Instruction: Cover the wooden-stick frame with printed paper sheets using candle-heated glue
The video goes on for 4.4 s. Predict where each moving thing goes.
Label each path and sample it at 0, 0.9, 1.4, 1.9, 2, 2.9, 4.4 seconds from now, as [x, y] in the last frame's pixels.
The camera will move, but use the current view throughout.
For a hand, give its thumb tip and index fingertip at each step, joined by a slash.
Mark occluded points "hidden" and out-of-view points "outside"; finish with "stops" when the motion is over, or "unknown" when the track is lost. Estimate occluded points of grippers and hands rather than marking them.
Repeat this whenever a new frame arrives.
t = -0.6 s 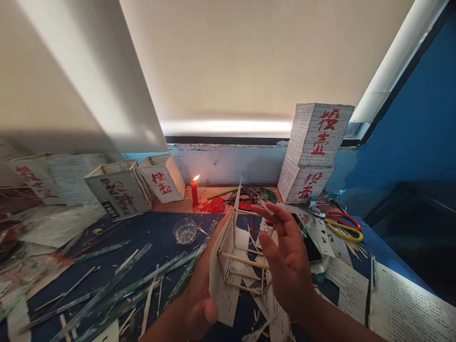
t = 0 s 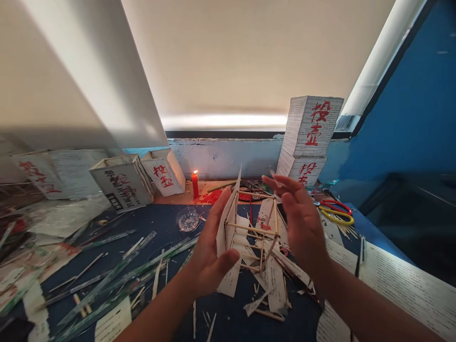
wooden-stick frame with printed paper sheet attached: [242, 233] [237, 227] [230, 223] [223, 219] stops
short glue stick piece: [274, 177] [313, 206] hidden hidden hidden hidden hidden
left hand: [236, 249]/[226, 196] [226, 247]/[222, 255] unknown
right hand: [287, 194]/[278, 180] [317, 216]/[316, 214] [329, 220]/[327, 220] [300, 226]/[301, 227] [288, 228]/[298, 229] [301, 227]/[302, 219] [301, 215]/[298, 203]

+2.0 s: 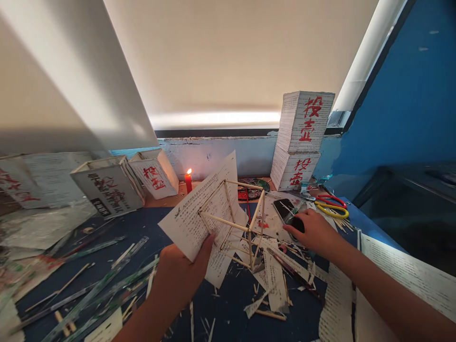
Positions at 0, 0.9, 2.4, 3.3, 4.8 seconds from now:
left hand: [211, 239]/[206, 255] [211, 240]/[208, 252] [211, 238]/[204, 255] [210, 237]/[205, 256] [209, 237]/[209, 246]
right hand: [285, 225]/[295, 225] [298, 223]/[298, 215] [297, 210]/[295, 199] [297, 208]/[289, 205] [303, 214]/[300, 219]

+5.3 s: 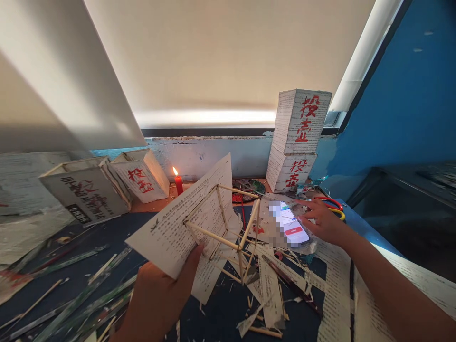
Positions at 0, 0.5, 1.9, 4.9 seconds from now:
wooden-stick frame with printed paper sheet attached: [204, 228] [205, 228] [206, 228] [146, 283]
right hand: [300, 220]/[299, 226] [301, 220]/[297, 225] [295, 210]/[291, 208] [248, 244]/[239, 238]

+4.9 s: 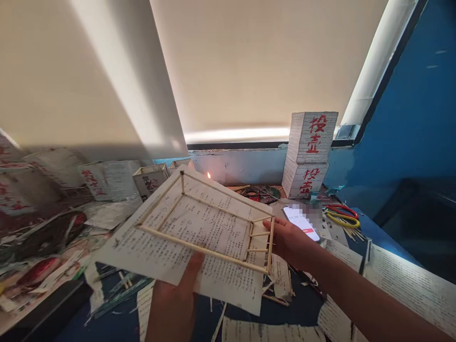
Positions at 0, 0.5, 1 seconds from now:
wooden-stick frame with printed paper sheet attached: [199, 236] [221, 262] [220, 258]
right hand: [262, 222]/[255, 220] [257, 220]/[253, 217] [251, 211]/[247, 210]

